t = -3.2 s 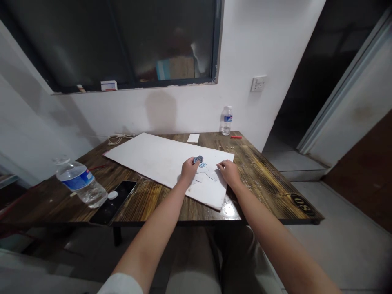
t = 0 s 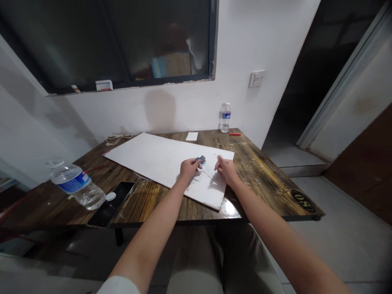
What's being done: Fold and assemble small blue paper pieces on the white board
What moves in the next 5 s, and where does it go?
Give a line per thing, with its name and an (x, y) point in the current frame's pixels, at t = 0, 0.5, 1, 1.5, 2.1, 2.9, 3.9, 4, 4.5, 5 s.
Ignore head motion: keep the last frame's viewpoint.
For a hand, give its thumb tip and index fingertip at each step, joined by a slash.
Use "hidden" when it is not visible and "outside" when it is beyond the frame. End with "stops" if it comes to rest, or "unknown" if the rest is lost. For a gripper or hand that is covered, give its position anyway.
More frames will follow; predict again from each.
left hand: (202, 160)/(202, 165) (203, 160)/(203, 164) (204, 161)/(204, 166) (208, 164)/(204, 171) (210, 168)/(208, 156) (210, 170)/(206, 163) (205, 162)/(204, 164) (205, 163)/(204, 166) (207, 167)/(205, 172) (209, 169)/(207, 174)
right hand: (216, 156)/(214, 167) (212, 158)/(212, 166) (216, 157)/(211, 160) (207, 164)/(207, 160) (210, 161)/(210, 158) (208, 165)/(211, 162) (211, 160)/(214, 159) (210, 160)/(213, 160) (209, 164)/(208, 163) (209, 164)/(206, 164)

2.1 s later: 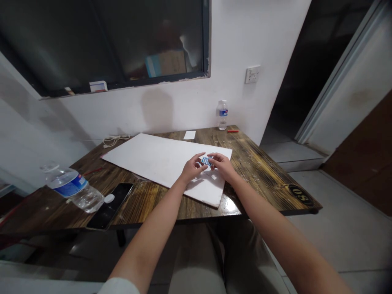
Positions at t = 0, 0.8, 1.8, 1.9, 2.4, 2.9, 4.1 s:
stack of blue patterned paper pieces: (205, 162) (204, 162) (205, 161) (206, 161) (204, 163) (203, 163) (197, 161)
left hand: (207, 166)/(205, 154) (208, 168)/(204, 161) (202, 161)/(202, 163) (203, 161)/(202, 165) (205, 165)/(203, 170) (207, 167)/(205, 173) (197, 163)/(200, 161)

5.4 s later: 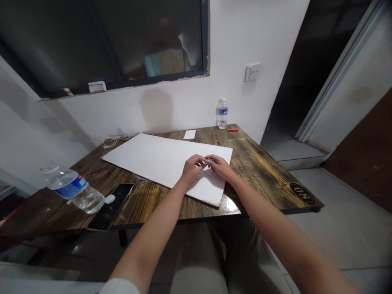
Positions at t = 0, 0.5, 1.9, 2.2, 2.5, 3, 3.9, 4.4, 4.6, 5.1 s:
left hand: (208, 163)/(207, 162) (208, 164)/(207, 159) (204, 163)/(204, 161) (204, 163)/(205, 162) (205, 164)/(205, 163) (201, 161)/(201, 161) (199, 160)/(199, 159) (201, 160)/(201, 159) (204, 162)/(204, 160) (208, 165)/(206, 162)
right hand: (207, 161)/(204, 159) (207, 162)/(207, 156) (210, 162)/(208, 164) (210, 163)/(209, 165) (210, 163)/(210, 165) (212, 163)/(211, 164) (209, 165)/(210, 167) (208, 161)/(208, 160) (208, 162)/(210, 162) (209, 163)/(211, 164)

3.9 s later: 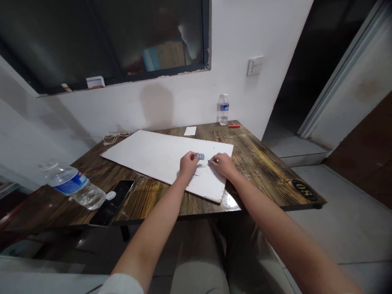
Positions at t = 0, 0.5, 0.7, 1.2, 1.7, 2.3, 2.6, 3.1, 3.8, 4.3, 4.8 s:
blue and white paper piece: hidden hidden hidden hidden hidden hidden hidden (212, 170) (216, 168) (215, 160) (208, 162)
left hand: (199, 156)/(199, 156) (201, 157)/(202, 155) (205, 158)/(204, 156) (208, 162)/(207, 159) (205, 159)/(205, 157) (201, 157)/(203, 154) (205, 159)/(206, 156) (199, 156)/(199, 153) (199, 156)/(199, 153) (200, 156)/(200, 153) (208, 164)/(209, 160)
right hand: (210, 162)/(210, 163) (209, 158)/(209, 157) (209, 159)/(211, 159) (209, 159)/(212, 160) (209, 154)/(211, 156) (207, 160)/(207, 157) (209, 160)/(211, 155) (208, 165)/(212, 163) (214, 175)/(214, 168) (208, 162)/(214, 160) (206, 164)/(208, 163)

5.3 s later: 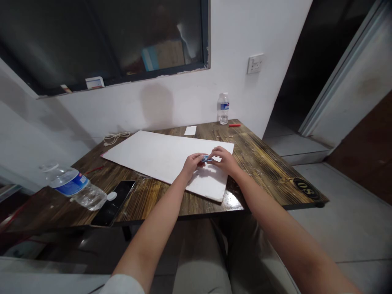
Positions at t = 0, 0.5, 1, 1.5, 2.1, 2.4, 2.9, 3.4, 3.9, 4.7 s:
stack of blue patterned paper pieces: (206, 158) (207, 158) (207, 158) (208, 158) (205, 155) (205, 155) (203, 155) (190, 149) (191, 149) (194, 151)
left hand: (205, 156)/(208, 156) (210, 161)/(210, 155) (210, 163)/(210, 156) (208, 159)/(209, 156) (208, 156)/(206, 152) (206, 155)/(205, 151) (206, 158)/(203, 153) (193, 152)/(190, 147) (192, 153)/(191, 148) (196, 154)/(195, 151)
right hand: (207, 160)/(208, 159) (209, 160)/(210, 161) (209, 159)/(210, 160) (210, 156)/(210, 159) (209, 156)/(204, 156) (208, 158)/(202, 155) (208, 156)/(205, 151) (213, 169)/(216, 161) (214, 168)/(215, 164) (209, 164)/(210, 159)

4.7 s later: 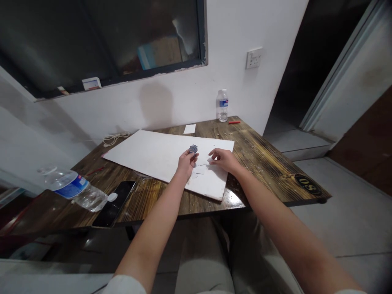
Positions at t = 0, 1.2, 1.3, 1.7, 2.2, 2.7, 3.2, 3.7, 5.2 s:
stack of blue patterned paper pieces: (193, 149) (205, 152) (204, 152) (190, 147) (187, 147) (185, 148) (204, 154) (206, 154) (195, 149)
blue and white paper piece: hidden hidden hidden (201, 170) (201, 168) (200, 166) (207, 153) hidden hidden
left hand: (196, 153)/(194, 149) (207, 155)/(207, 151) (205, 153)/(204, 150) (190, 148)/(188, 145) (188, 149)/(185, 146) (186, 150)/(183, 146) (205, 155)/(205, 151) (205, 152)/(206, 151) (195, 152)/(194, 148)
right hand: (209, 162)/(209, 157) (208, 155)/(205, 155) (207, 155)/(204, 152) (201, 176)/(200, 163) (203, 169)/(203, 168) (205, 166)/(205, 165) (210, 153)/(210, 157) (211, 155)/(210, 157) (207, 161)/(206, 161)

